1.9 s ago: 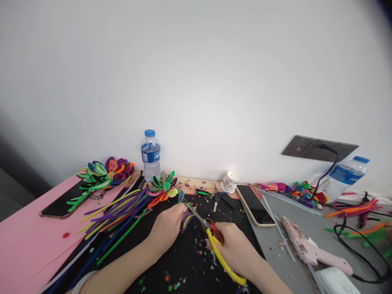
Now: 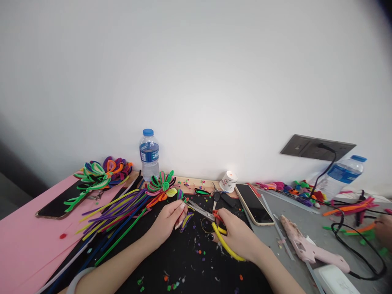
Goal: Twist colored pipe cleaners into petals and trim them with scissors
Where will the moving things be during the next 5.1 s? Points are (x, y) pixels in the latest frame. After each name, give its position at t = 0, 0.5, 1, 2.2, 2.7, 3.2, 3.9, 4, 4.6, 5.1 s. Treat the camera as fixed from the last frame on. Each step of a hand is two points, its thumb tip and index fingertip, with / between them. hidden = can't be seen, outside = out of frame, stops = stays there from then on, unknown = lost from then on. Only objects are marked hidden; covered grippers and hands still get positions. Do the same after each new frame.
scissors with red and yellow handles: (216, 220) (209, 230) (209, 230) (214, 218) (209, 225) (207, 228) (209, 226) (209, 224) (212, 227) (213, 232)
red and green pipe cleaner petal: (184, 203) (185, 207) (185, 207) (184, 203) (179, 199) (182, 207) (181, 210) (181, 210) (182, 209) (181, 224)
left hand: (185, 204)/(184, 217) (182, 211)/(186, 218) (184, 209)/(185, 218) (184, 202)/(185, 213) (178, 201)/(181, 209) (182, 208)/(180, 222) (184, 203)/(185, 217) (185, 203)/(186, 213) (184, 212)/(183, 214) (177, 228)/(179, 233)
right hand: (217, 236)/(221, 227) (209, 241)/(219, 244) (208, 240)/(218, 245) (214, 238)/(220, 225) (206, 247)/(218, 236) (203, 245)/(215, 239) (208, 238)/(217, 239) (210, 236)/(217, 237) (213, 239)/(221, 237) (213, 247)/(217, 236)

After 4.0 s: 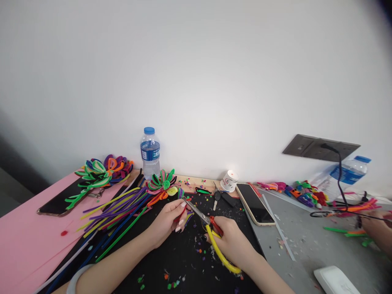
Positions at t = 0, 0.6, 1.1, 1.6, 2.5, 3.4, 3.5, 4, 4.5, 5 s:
scissors with red and yellow handles: (210, 224) (213, 226) (214, 231) (211, 225) (206, 229) (205, 229) (205, 229) (205, 229) (207, 227) (208, 233)
red and green pipe cleaner petal: (182, 209) (183, 208) (182, 224) (182, 202) (181, 207) (182, 206) (182, 206) (183, 208) (183, 208) (182, 214)
left hand: (186, 202)/(187, 212) (185, 211)/(184, 213) (178, 227)/(180, 232) (182, 201)/(183, 207) (185, 209)/(183, 217) (185, 209)/(183, 218) (185, 209)/(183, 218) (187, 210)/(185, 219) (188, 204)/(184, 213) (180, 216)/(178, 219)
right hand: (210, 236)/(218, 237) (213, 239)/(222, 237) (214, 246)/(218, 235) (211, 239)/(219, 236) (204, 244)/(212, 240) (204, 245)/(211, 240) (204, 244)/(211, 240) (207, 241)/(212, 243) (211, 238)/(214, 241) (214, 245)/(220, 244)

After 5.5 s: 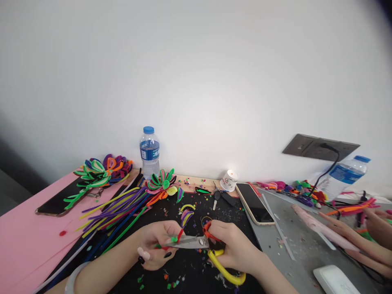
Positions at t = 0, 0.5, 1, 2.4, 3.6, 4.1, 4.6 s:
scissors with red and yellow handles: (208, 243) (211, 222) (211, 220) (210, 219) (216, 210) stops
red and green pipe cleaner petal: (176, 238) (183, 215) (181, 206) (179, 209) (187, 212) (201, 226) (201, 229)
left hand: (172, 243)/(169, 253) (179, 219)/(186, 220) (187, 206)/(185, 212) (186, 208)/(184, 217) (192, 212)/(197, 213) (203, 230)/(204, 228) (199, 224)/(191, 243)
right hand: (216, 252)/(216, 248) (217, 236)/(214, 222) (211, 237)/(218, 226) (210, 232)/(216, 224) (223, 216)/(225, 211) (214, 224)/(216, 237) (209, 228)/(213, 241)

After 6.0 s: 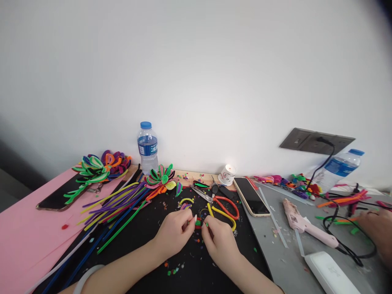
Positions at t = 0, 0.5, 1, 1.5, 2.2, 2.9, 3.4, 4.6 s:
red and green pipe cleaner petal: (198, 223) (198, 221) (195, 220) (198, 212) (179, 220) stops
green pipe cleaner: (121, 227) (121, 227) (121, 227) (121, 227) (121, 227) (121, 227) (116, 233) (149, 245)
blue pipe cleaner: (109, 234) (109, 234) (109, 234) (109, 234) (109, 234) hidden hidden (164, 245)
left hand: (193, 218)/(185, 229) (195, 214)/(189, 228) (197, 215)/(193, 231) (184, 202)/(182, 213) (186, 213)/(179, 223) (145, 201)/(139, 198) (139, 201)/(140, 197) (176, 221)/(180, 210)
right hand: (205, 224)/(208, 236) (207, 222)/(209, 233) (207, 222)/(206, 232) (210, 216)/(210, 223) (212, 209)/(205, 200) (208, 230)/(195, 212) (205, 229)/(199, 226) (202, 234)/(195, 217)

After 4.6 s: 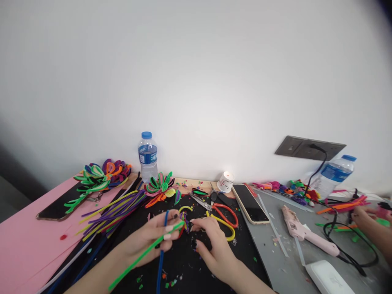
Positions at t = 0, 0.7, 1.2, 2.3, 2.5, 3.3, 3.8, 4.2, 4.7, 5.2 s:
green pipe cleaner: (147, 252) (176, 253) (177, 245) (184, 244) (181, 241) (170, 240) (181, 249) (192, 249) (186, 263) (183, 265)
blue pipe cleaner: (162, 253) (180, 258) (178, 259) (176, 271) (175, 269) (174, 263) (179, 269) (178, 264) (183, 259) (183, 258)
left hand: (174, 229)/(178, 217) (198, 237)/(197, 232) (195, 225)/(193, 230) (207, 258)/(206, 248) (205, 247)/(198, 246) (184, 212)/(193, 213) (200, 235)/(206, 244) (191, 220)/(201, 224) (197, 228)/(205, 240) (200, 234)/(207, 242)
right hand: (200, 242)/(193, 225) (202, 228)/(202, 228) (206, 219)/(208, 224) (201, 243)/(199, 223) (205, 236)/(201, 217) (221, 214)/(218, 209) (203, 222)/(205, 228) (211, 214)/(212, 220) (198, 230)/(201, 233) (197, 230)/(198, 236)

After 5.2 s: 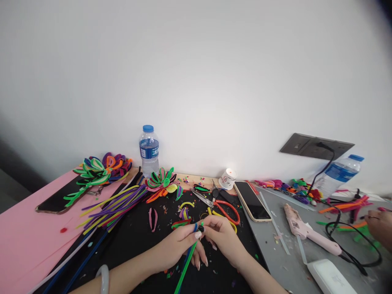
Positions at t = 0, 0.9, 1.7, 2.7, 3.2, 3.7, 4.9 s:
green pipe cleaner: (187, 263) (170, 269) (165, 273) (167, 266) (165, 269) (181, 254) (200, 220)
blue pipe cleaner: (186, 255) (168, 274) (199, 232) (164, 274) (164, 275) (176, 263) (195, 234)
left hand: (203, 231)/(210, 239) (202, 233)/(203, 223) (204, 233)/(197, 240) (201, 227)/(195, 235) (203, 230)/(196, 235) (202, 229)/(200, 238) (184, 209)/(184, 210)
right hand: (200, 227)/(200, 233) (203, 228)/(204, 234) (207, 226)/(209, 233) (203, 223)/(205, 229) (202, 224)/(206, 231) (205, 218)/(210, 225) (198, 248)/(196, 225)

